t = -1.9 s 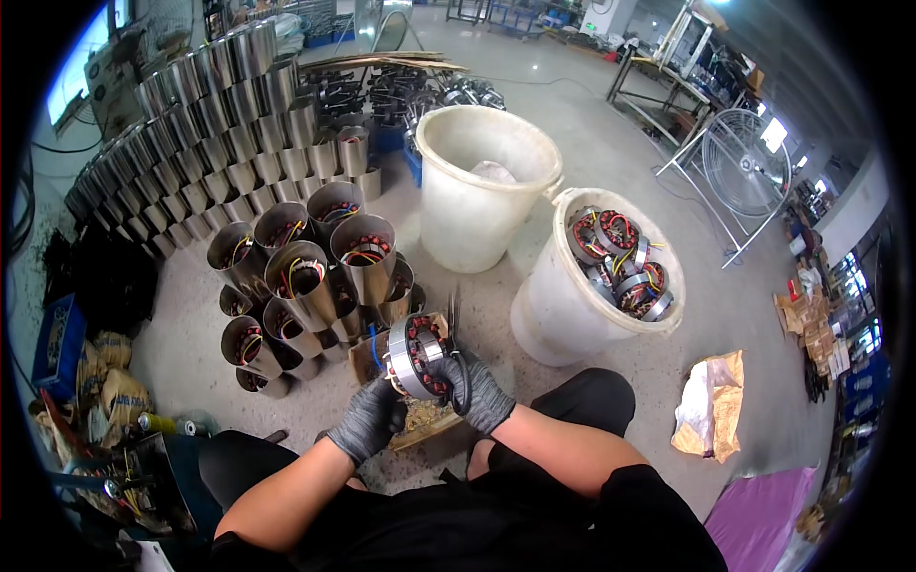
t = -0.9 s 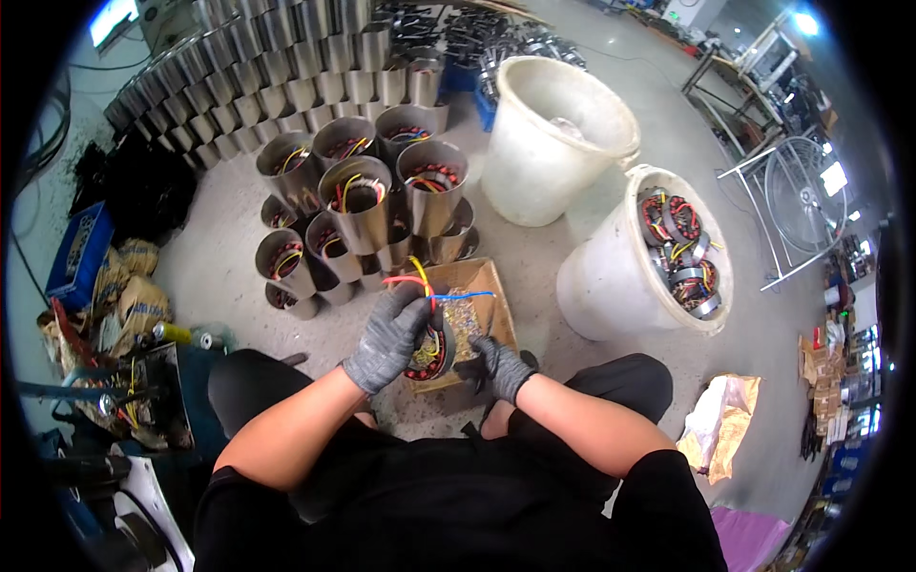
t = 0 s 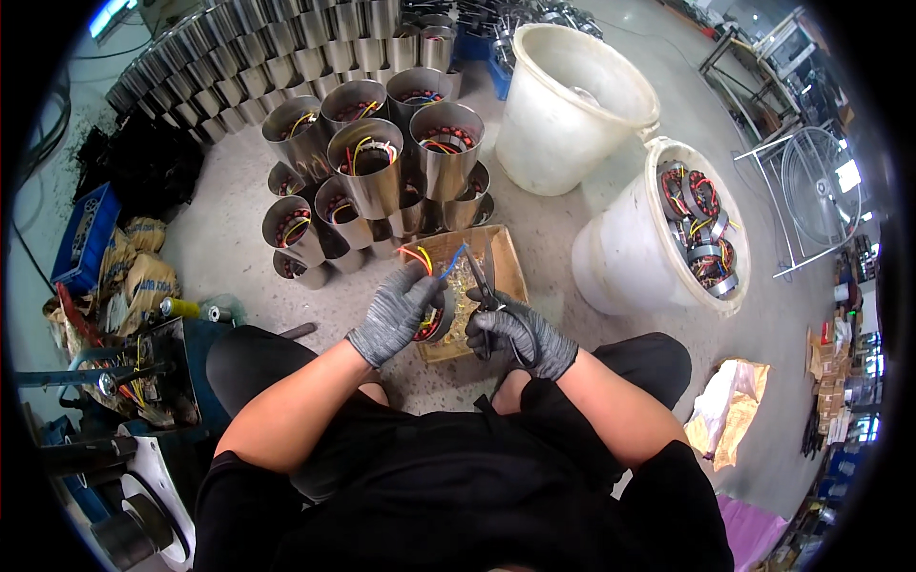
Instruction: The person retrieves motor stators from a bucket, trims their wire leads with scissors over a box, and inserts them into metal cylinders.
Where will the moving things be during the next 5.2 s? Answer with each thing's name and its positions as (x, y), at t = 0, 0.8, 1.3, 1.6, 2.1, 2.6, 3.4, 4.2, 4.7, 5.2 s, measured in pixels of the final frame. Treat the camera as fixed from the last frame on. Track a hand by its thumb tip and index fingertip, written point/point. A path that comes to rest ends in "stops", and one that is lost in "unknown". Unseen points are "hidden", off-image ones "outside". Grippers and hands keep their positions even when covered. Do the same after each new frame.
black scissors: (488, 297) (490, 306) (488, 307) (487, 314) (495, 313) (478, 316) (537, 256) (581, 219) (562, 241) (566, 262)
motor stator with wire leads: (435, 315) (439, 317) (436, 320) (440, 336) (439, 327) (438, 334) (380, 286) (279, 463) (328, 488) (328, 482)
left hand: (433, 283)/(436, 287) (434, 301)/(443, 288) (431, 302)/(439, 287) (440, 312)/(449, 297) (438, 305)/(441, 290) (442, 314)/(442, 301) (338, 237)/(345, 234) (273, 450)/(273, 444) (327, 515)/(328, 513) (310, 478)/(304, 472)
right hand: (481, 315)/(469, 297) (489, 329)/(477, 322) (490, 334)/(477, 312) (490, 323)/(472, 317) (481, 336)/(476, 323) (473, 344)/(480, 314) (516, 268)/(515, 262) (574, 239)/(568, 219) (553, 267)/(547, 240) (557, 288)/(554, 255)

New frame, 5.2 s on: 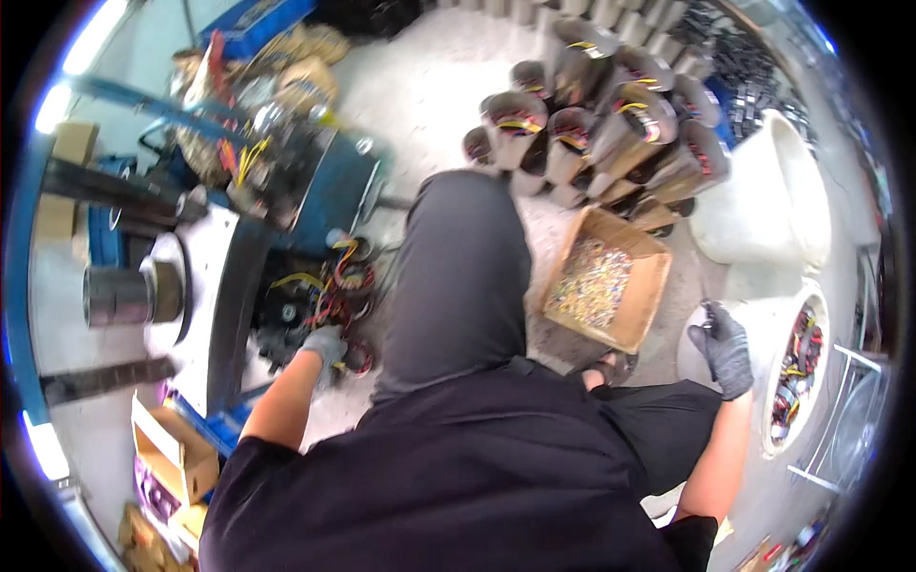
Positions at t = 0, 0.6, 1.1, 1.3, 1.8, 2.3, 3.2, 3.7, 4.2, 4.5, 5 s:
black scissors: (711, 317) (759, 302) (812, 331) (808, 327) (805, 318) (838, 356) (669, 299) (667, 305) (691, 311) stops
motor stator with wire leads: (809, 349) (809, 349) (809, 349) (809, 349) (802, 340) (815, 338) (631, 297) (637, 296) (662, 298) (669, 304) (655, 319)
left hand: (345, 342)/(342, 334) (585, 71)/(580, 80) (616, 280)/(614, 268) (621, 269)/(619, 256) (613, 253)/(607, 241) (655, 267)/(664, 250) (629, 279)/(632, 259) (625, 312)/(630, 298) (629, 285)/(634, 278) (638, 201)/(636, 197) (646, 271)/(656, 245)
right hand: (693, 332)/(705, 305) (738, 306)/(761, 295) (799, 332)/(807, 335) (806, 342)/(814, 334) (806, 337)/(812, 335) (834, 336)/(839, 331) (644, 290)/(656, 283) (652, 290)/(657, 283) (667, 295)/(678, 288) (683, 303)/(695, 292) (679, 307)/(663, 294)

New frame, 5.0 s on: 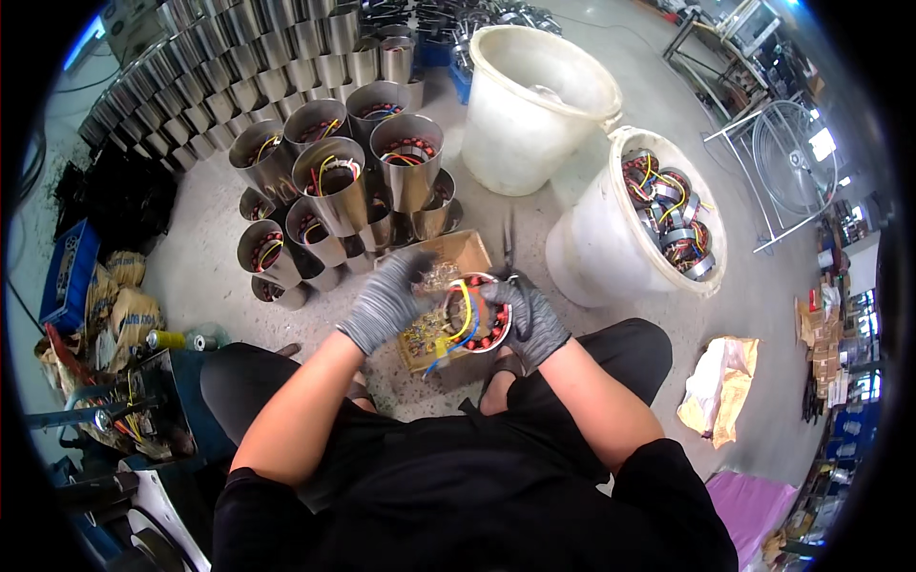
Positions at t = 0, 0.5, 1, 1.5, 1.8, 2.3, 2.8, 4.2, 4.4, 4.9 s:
black scissors: (510, 275) (478, 282) (470, 280) (440, 303) (446, 317) (449, 307) (448, 302) (481, 282) (470, 302) (448, 302)
motor stator with wire leads: (477, 315) (453, 327) (453, 321) (412, 339) (412, 340) (423, 339) (428, 327) (394, 317) (393, 315) (395, 334)
left hand: (431, 288)/(425, 258) (429, 294)/(430, 285) (419, 279)/(425, 287) (421, 335)/(418, 316) (419, 341)/(410, 319) (418, 334)/(416, 314) (421, 317)/(419, 302) (388, 273)/(396, 283) (381, 267)/(389, 272) (395, 279)/(398, 287)
right hand: (486, 289)/(469, 287) (451, 291)/(445, 287) (449, 288)/(449, 280) (416, 317)/(429, 305) (415, 333)/(427, 311) (418, 330)/(420, 331) (421, 324)/(424, 312) (465, 292)/(467, 277) (449, 320)/(457, 289) (433, 322)/(436, 304)

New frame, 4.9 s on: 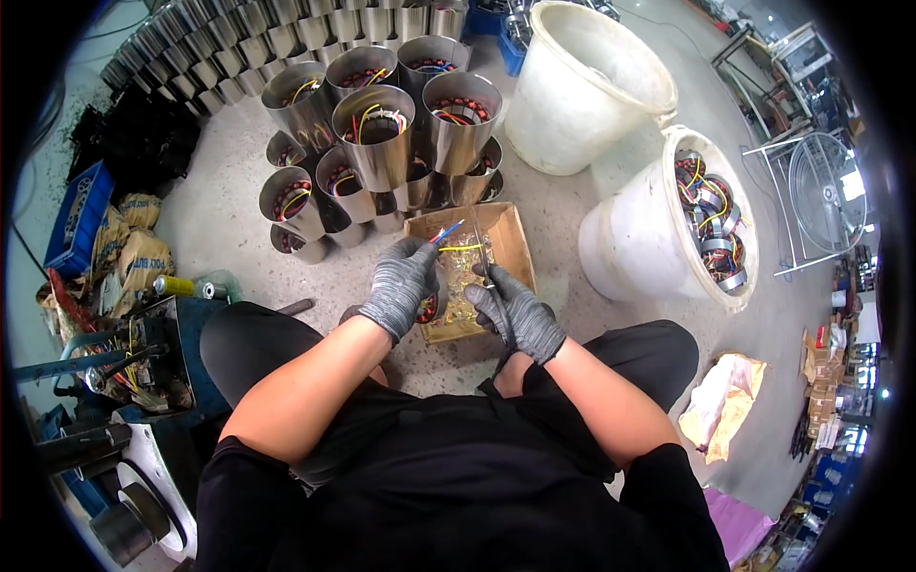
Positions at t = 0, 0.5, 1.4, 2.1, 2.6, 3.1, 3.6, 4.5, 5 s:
black scissors: (487, 275) (493, 287) (483, 293) (499, 295) (480, 304) (480, 295) (501, 263) (536, 229) (548, 241)
left hand: (435, 243)/(436, 252) (444, 248)/(444, 255) (451, 256)/(453, 260) (443, 256)/(441, 256) (455, 268)/(452, 270) (462, 290)/(457, 276) (411, 233)/(412, 234) (253, 324)/(259, 322) (300, 400)/(304, 397)
right hand: (469, 294)/(473, 275) (480, 306)/(479, 296) (473, 311)/(469, 312) (480, 307)/(481, 296) (465, 317)/(461, 312) (466, 317)/(459, 318) (477, 280)/(482, 296) (538, 250)/(535, 228) (554, 262)/(541, 233)

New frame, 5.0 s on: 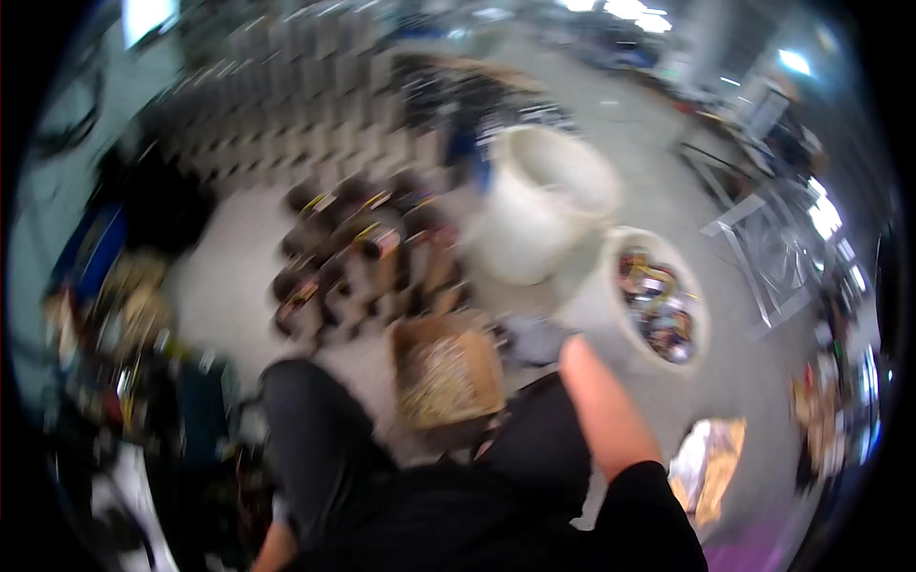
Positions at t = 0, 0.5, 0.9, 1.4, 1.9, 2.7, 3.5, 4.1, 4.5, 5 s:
black scissors: (501, 337) (534, 325) (543, 320) (536, 325) (532, 342) (591, 280) (613, 302) (688, 280) (610, 291) (498, 324)
motor stator with wire leads: hidden (341, 514) (346, 512) (347, 521) (302, 507) hidden hidden hidden hidden hidden
motor stator with wire leads: hidden hidden hidden hidden hidden hidden (623, 308) (653, 285) (549, 288) (452, 344)
left hand: (285, 471)/(288, 471) (351, 516)/(350, 512) (339, 506)/(331, 498) (342, 495)/(336, 494) (329, 503)/(329, 492) (343, 254)/(350, 248) (408, 331)/(408, 325) (441, 329)/(447, 323) (452, 336)/(455, 326) (446, 340)/(425, 307)
right hand: (506, 353)/(496, 331) (535, 344)/(520, 320) (548, 339)/(537, 322) (546, 342)/(535, 324) (536, 360)/(526, 338) (568, 286)/(592, 270) (616, 301)/(616, 292) (668, 273)/(683, 269) (600, 287)/(592, 278) (478, 327)/(481, 313)

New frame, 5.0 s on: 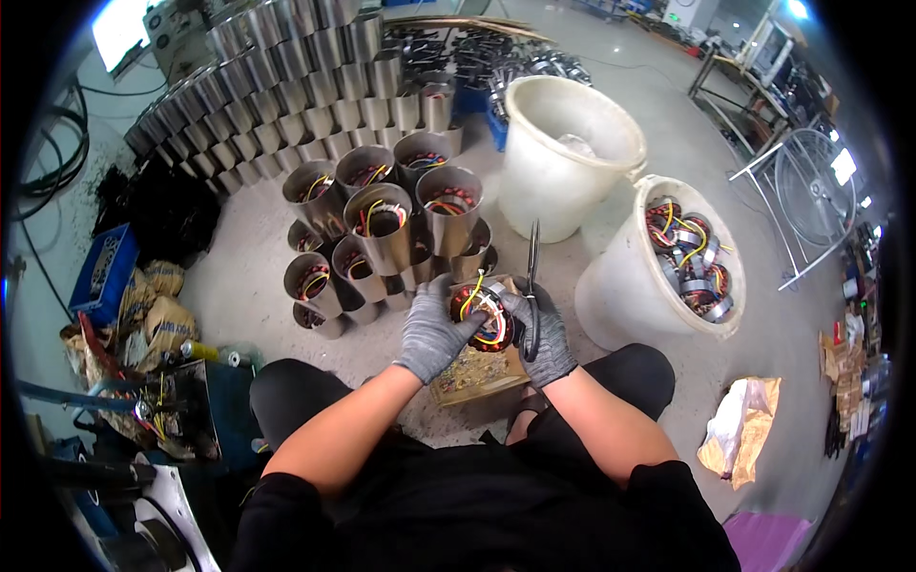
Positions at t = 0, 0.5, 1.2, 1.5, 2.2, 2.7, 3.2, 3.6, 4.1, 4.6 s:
black scissors: (531, 292) (539, 297) (521, 322) (513, 333) (491, 348) (484, 358) (480, 355) (483, 357) stops
motor stator with wire leads: (484, 317) (491, 310) (492, 339) (475, 339) (439, 348) stops
left hand: (476, 313)/(451, 280) (450, 303)/(451, 292) (457, 310)/(465, 307) (460, 318)/(470, 321) (439, 322)/(444, 327) (439, 322)/(442, 328) (446, 326)/(447, 328) (448, 326)/(451, 332) (449, 325)/(452, 331) (441, 325)/(446, 319)
right hand: (510, 297)/(512, 281) (516, 294)/(517, 285) (502, 323)/(507, 315) (490, 339)/(493, 331) (476, 359)/(477, 343) (467, 374)/(465, 351) (465, 367)/(462, 356) (467, 366)/(463, 352) (466, 367)/(464, 352) (476, 371)/(473, 359)

